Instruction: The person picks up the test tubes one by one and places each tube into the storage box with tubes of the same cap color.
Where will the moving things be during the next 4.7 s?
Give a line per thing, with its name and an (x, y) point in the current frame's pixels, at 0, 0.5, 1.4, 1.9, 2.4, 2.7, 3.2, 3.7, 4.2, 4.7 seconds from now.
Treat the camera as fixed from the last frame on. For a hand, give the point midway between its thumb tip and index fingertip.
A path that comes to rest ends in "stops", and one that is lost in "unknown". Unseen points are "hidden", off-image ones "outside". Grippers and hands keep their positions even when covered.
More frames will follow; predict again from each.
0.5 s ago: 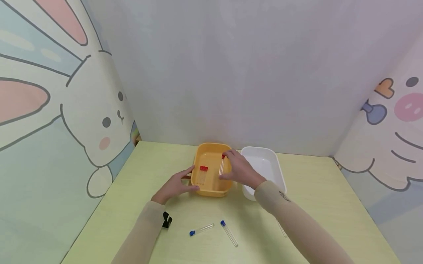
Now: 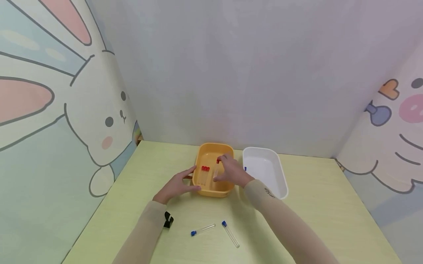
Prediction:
red-capped test tube: (216, 169) (213, 173) (209, 175) stops
left hand: (198, 179) (197, 179) (197, 179) (197, 178) (198, 179) (198, 177) (204, 174) (211, 183) (213, 206) (209, 229)
right hand: (215, 172) (210, 176) (207, 179) (207, 176) (223, 164) (234, 160) (254, 159) (273, 164) (283, 170) (284, 172)

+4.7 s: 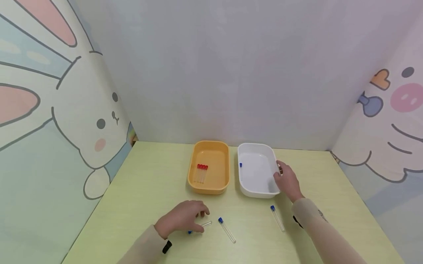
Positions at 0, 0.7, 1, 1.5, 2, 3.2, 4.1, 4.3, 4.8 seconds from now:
blue-capped test tube: (200, 227) (200, 222) (200, 221) (200, 219) (199, 218) (213, 217) (240, 185) (243, 180) (246, 169)
left hand: (205, 227) (200, 226) (199, 227) (201, 214) (204, 220) (216, 221) (243, 187) (246, 181) (250, 171)

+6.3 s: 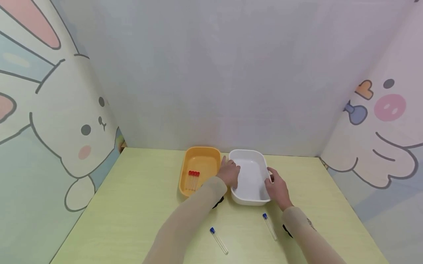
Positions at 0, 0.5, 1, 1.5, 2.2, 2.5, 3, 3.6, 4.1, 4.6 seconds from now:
blue-capped test tube: (219, 241) (219, 241) (219, 241) (219, 241) (219, 241) (219, 241) (219, 241) (224, 241) (234, 230) (244, 203)
left hand: (238, 181) (236, 183) (243, 179) (242, 173) (230, 195) (232, 212) (225, 236) (229, 243) (238, 235) (249, 206)

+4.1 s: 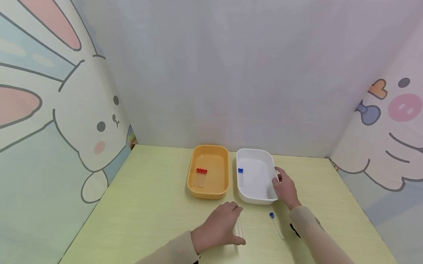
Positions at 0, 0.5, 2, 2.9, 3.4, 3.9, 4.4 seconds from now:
blue-capped test tube: (239, 226) (250, 200) (249, 173) hidden hidden hidden hidden
left hand: (244, 231) (255, 203) (252, 176) (249, 181) (250, 178) (255, 174) (261, 180)

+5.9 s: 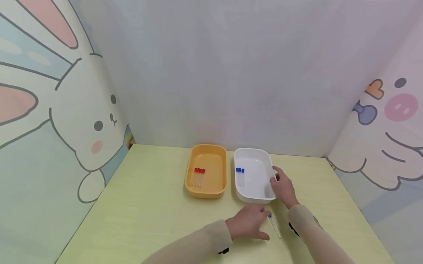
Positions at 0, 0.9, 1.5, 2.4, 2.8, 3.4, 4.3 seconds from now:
blue-capped test tube: (275, 226) (264, 223) (265, 223) (260, 185) (255, 174) (249, 174) hidden
left hand: (272, 231) (269, 234) (270, 231) (265, 190) (259, 177) (253, 177) (250, 179)

